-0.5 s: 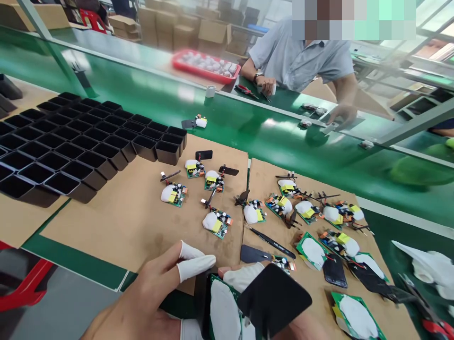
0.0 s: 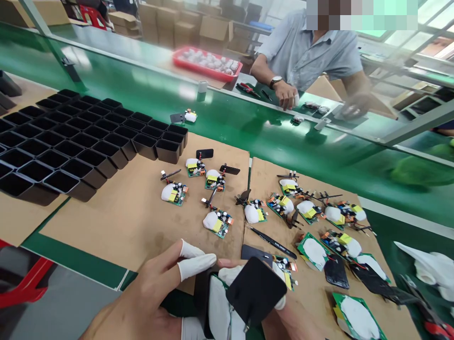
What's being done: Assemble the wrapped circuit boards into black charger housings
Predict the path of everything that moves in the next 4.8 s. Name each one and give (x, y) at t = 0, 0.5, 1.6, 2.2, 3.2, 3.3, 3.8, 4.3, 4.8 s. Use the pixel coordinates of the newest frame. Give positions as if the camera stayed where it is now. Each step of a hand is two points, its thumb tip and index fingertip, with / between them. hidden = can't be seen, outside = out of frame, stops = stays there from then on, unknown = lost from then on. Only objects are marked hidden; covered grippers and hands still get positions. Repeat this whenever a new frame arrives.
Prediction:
black charger housing: (204, 302) (203, 299) (199, 302) (200, 297) hidden hidden outside outside (240, 296)
white-wrapped circuit board with wired black cover: (223, 310) hidden (216, 308) (213, 300) hidden hidden outside outside (251, 261)
left hand: (204, 303)/(219, 256) (201, 300)/(220, 255) (198, 303)/(214, 257) (203, 314)/(206, 256) unknown

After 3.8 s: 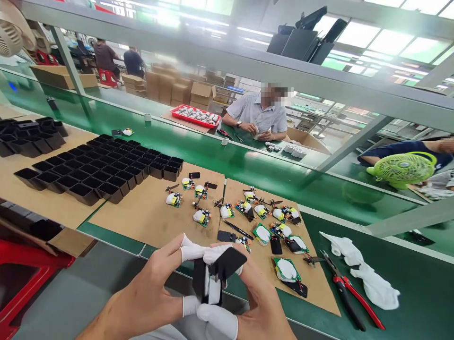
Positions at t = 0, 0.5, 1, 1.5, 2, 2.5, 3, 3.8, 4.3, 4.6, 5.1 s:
black charger housing: (204, 282) (203, 262) (215, 250) (218, 255) (215, 251) (206, 246) (209, 265) (196, 274) (195, 278) (196, 275) (200, 272)
white-wrapped circuit board with wired black cover: (213, 286) (210, 263) (221, 231) (212, 228) (209, 226) (204, 221) (207, 256) (201, 273) (203, 275) (203, 274) (208, 274)
left hand: (187, 289)/(209, 254) (201, 273)/(205, 242) (202, 262)/(192, 231) (220, 264)/(211, 236) (215, 256)/(207, 239) (212, 250)/(201, 233) (209, 277)/(198, 237) (214, 290)/(208, 249) (206, 297)/(206, 254) (206, 292)/(209, 250) (216, 281)/(216, 252)
right hand: (191, 314)/(202, 249) (202, 283)/(216, 246) (228, 256)/(223, 249) (221, 270)/(213, 262) (243, 270)/(245, 270) (287, 273)/(289, 272) (218, 261)/(213, 246) (219, 252)/(225, 251) (221, 261)/(220, 239) (228, 264)/(220, 239) (214, 274)/(211, 258)

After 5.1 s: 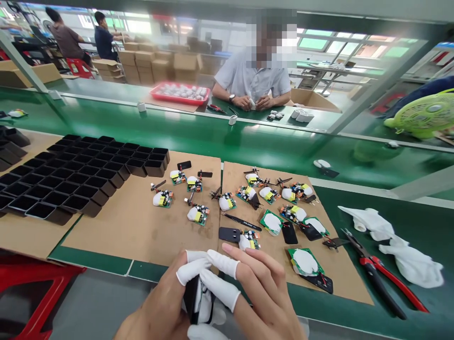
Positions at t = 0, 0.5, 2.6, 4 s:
black charger housing: (194, 298) (188, 299) (204, 302) (201, 313)
white-wrapped circuit board with wired black cover: (204, 301) (203, 300) (239, 313) (220, 316)
left hand: (216, 308)/(214, 266) (204, 307)/(205, 267) (223, 313)/(194, 268) (216, 318)/(212, 277)
right hand: (212, 300)/(205, 280) (221, 290)/(203, 274) (233, 312)/(234, 289) (233, 296)/(218, 283)

